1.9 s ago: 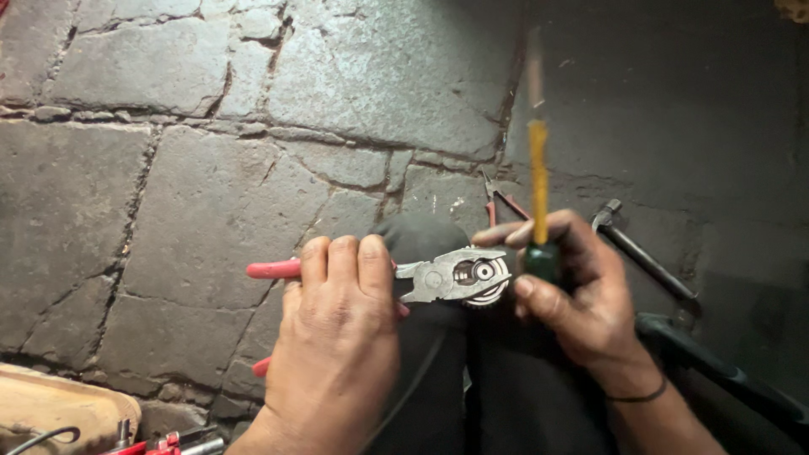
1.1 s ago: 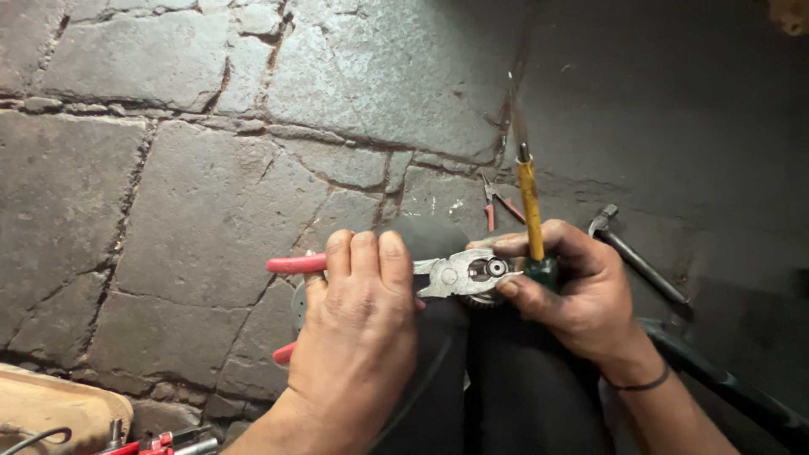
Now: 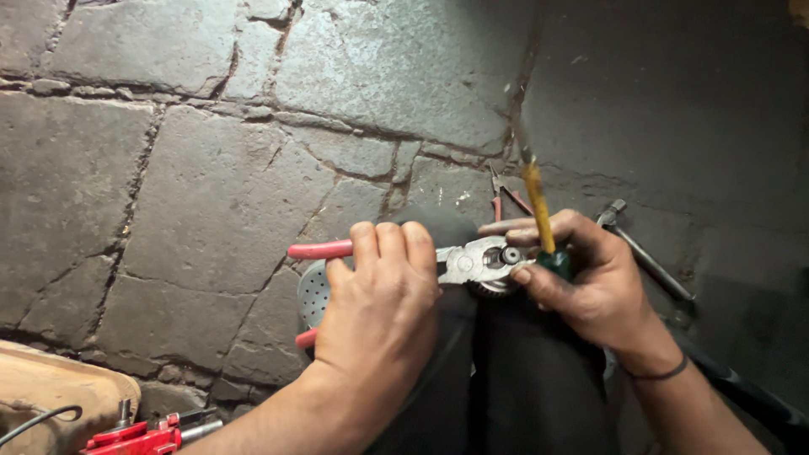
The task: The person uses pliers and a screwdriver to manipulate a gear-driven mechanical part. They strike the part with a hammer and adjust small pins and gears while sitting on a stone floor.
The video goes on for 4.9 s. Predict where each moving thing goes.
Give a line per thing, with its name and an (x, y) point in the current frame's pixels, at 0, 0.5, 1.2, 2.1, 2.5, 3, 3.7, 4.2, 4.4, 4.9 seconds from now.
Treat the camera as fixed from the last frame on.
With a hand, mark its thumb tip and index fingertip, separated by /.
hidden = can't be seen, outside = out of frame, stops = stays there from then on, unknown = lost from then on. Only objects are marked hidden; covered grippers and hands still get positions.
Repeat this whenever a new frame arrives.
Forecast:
red-handled combination pliers: (425, 268) (424, 269) (402, 252) (413, 225) (414, 221) (406, 232) (404, 258) (407, 255) (405, 252) (403, 250)
yellow screwdriver with green handle: (541, 215) (534, 216) (600, 185) (621, 297) (617, 291) (632, 287) (614, 328) (613, 334) (613, 323) (616, 339)
metal gear drive assembly: (494, 270) (494, 267) (484, 256) (481, 272) (479, 272) (482, 268) stops
left hand: (408, 277)/(401, 237) (403, 266)/(395, 241) (405, 265)/(390, 245) (409, 238)/(410, 208) (409, 238)/(415, 201) (403, 240)/(400, 214) (403, 270)/(392, 242) (404, 268)/(395, 237) stops
right hand: (515, 269)/(518, 243) (515, 264)/(517, 249) (593, 240)/(585, 207) (681, 354)/(647, 285) (671, 329)/(628, 278) (709, 336)/(663, 284) (689, 410)/(647, 338) (676, 408)/(639, 336) (688, 404)/(642, 331) (663, 400)/(646, 342)

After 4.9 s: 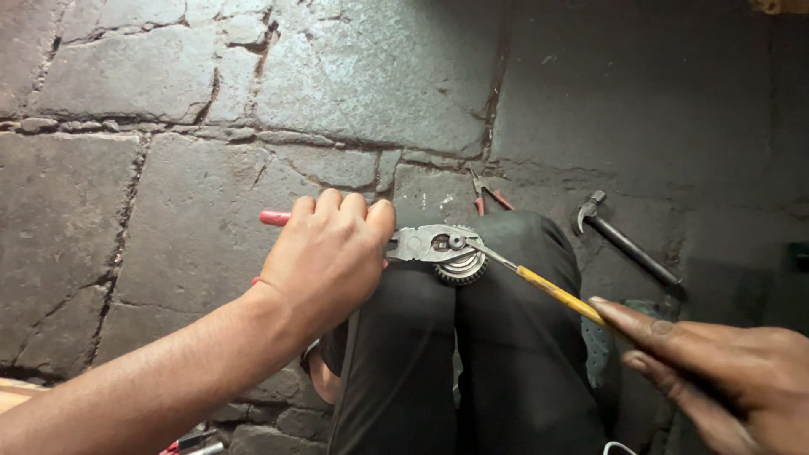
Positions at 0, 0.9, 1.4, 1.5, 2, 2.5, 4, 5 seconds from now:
red-handled combination pliers: (382, 244) (391, 257) (388, 246) (389, 246) (390, 257) (390, 250) (395, 257) (398, 246)
yellow screwdriver with green handle: (589, 312) (563, 294) (602, 319) (603, 319) (575, 316) (600, 318) (592, 319) (626, 286)
metal gear drive assembly: (458, 254) (470, 266) (464, 255) (466, 254) (470, 262) (470, 254) (473, 256) (473, 265)
left hand: (383, 258)/(371, 229) (395, 263)/(385, 238) (391, 263)/(379, 231) (391, 262)/(379, 232) (393, 268)/(379, 237) (393, 263)/(380, 235) (392, 259)/(379, 248) (396, 251)/(391, 223)
right hand: (639, 369)/(615, 311) (604, 345)/(574, 293) (672, 394)/(624, 329) (661, 394)/(616, 329) (615, 370)/(580, 305) (661, 383)/(619, 316) (636, 377)/(616, 313) (684, 334)/(654, 277)

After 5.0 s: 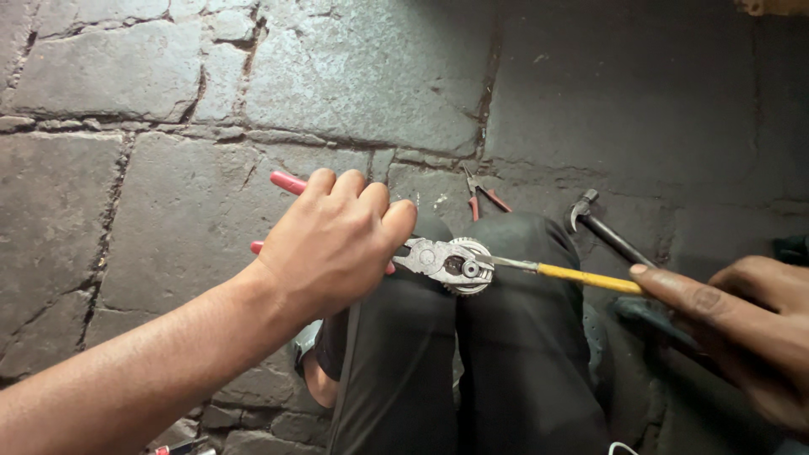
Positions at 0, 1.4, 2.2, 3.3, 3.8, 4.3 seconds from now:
red-handled combination pliers: (389, 248) (393, 229) (382, 233) (384, 241) (381, 247) (376, 262)
yellow screwdriver with green handle: (619, 286) (485, 154) (572, 220) (393, 244) (529, 166) (515, 182)
metal gear drive assembly: (466, 267) (464, 243) (466, 244) hidden (467, 236) (459, 241)
left hand: (388, 253)/(382, 224) (389, 239)/(378, 224) (373, 258)/(369, 227) (331, 272)/(339, 198) (347, 288)/(341, 240) (350, 314)/(350, 253)
right hand: (677, 333)/(648, 277) (468, 202)/(464, 193) (561, 258)/(548, 252) (444, 257)/(436, 217) (483, 195)/(452, 204) (478, 210)/(450, 210)

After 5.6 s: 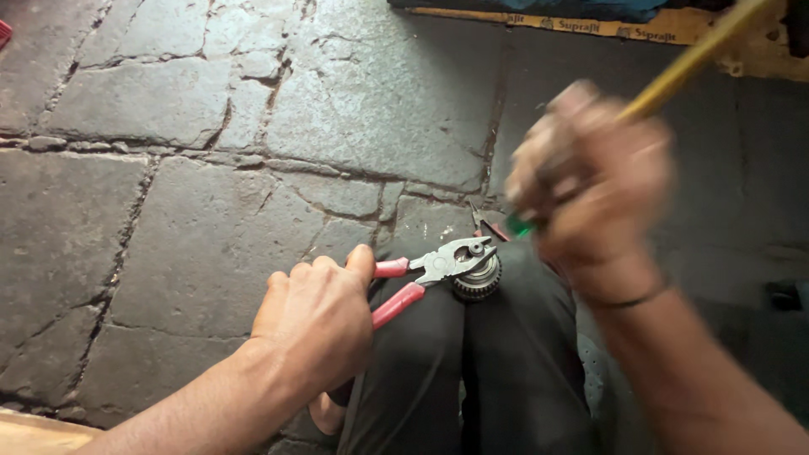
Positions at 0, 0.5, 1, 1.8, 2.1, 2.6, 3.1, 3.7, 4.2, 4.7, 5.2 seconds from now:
red-handled combination pliers: (402, 279) (400, 283) (391, 282) (393, 282) (392, 266) (388, 269) (384, 257) (376, 253) (364, 260) (311, 252) (321, 265)
yellow screwdriver with green handle: (651, 99) (611, 126) (644, 112) (529, 236) (543, 256) (590, 304) (602, 300) (620, 297) (584, 340) (577, 323) (578, 327)
metal gear drive assembly: (475, 270) (474, 271) (469, 264) (473, 272) (468, 270) (465, 269) (462, 260) (456, 245) (444, 224) (389, 212) (400, 222)
left hand: (360, 317)/(354, 277) (363, 322)/(360, 278) (368, 325)/(363, 277) (351, 325)/(353, 274) (324, 318)/(331, 271) (324, 324)/(331, 282) (331, 302)/(338, 266) (341, 316)/(347, 270) (347, 350)/(354, 308) (305, 346)/(303, 320) (305, 357)/(289, 312)
right hand: (578, 95)/(572, 175) (539, 120)/(548, 195) (566, 139)/(576, 208) (512, 233)/(475, 239) (525, 258)/(492, 236) (573, 318)/(554, 309) (607, 325)/(586, 278) (614, 318)/(618, 292) (567, 338)/(582, 331) (572, 328)/(588, 314) (566, 327)/(584, 315)

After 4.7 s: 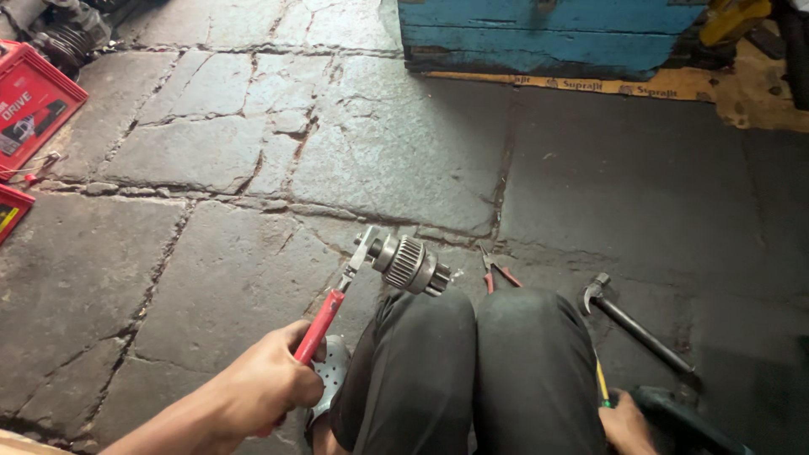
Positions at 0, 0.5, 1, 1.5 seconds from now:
red-handled combination pliers: (334, 298) (341, 312) (360, 336) (377, 346)
yellow screwdriver with green handle: (603, 389) (604, 394) (622, 375) (585, 421)
metal gear drive assembly: (406, 264) (415, 274) (440, 319) (458, 349)
left hand: (322, 389)/(322, 364) (321, 400)/(310, 356) (302, 379)/(305, 338) (337, 359)/(334, 310)
right hand: (597, 395)/(614, 380) (590, 392)/(610, 380) (612, 380)/(619, 376) outside/(596, 413)

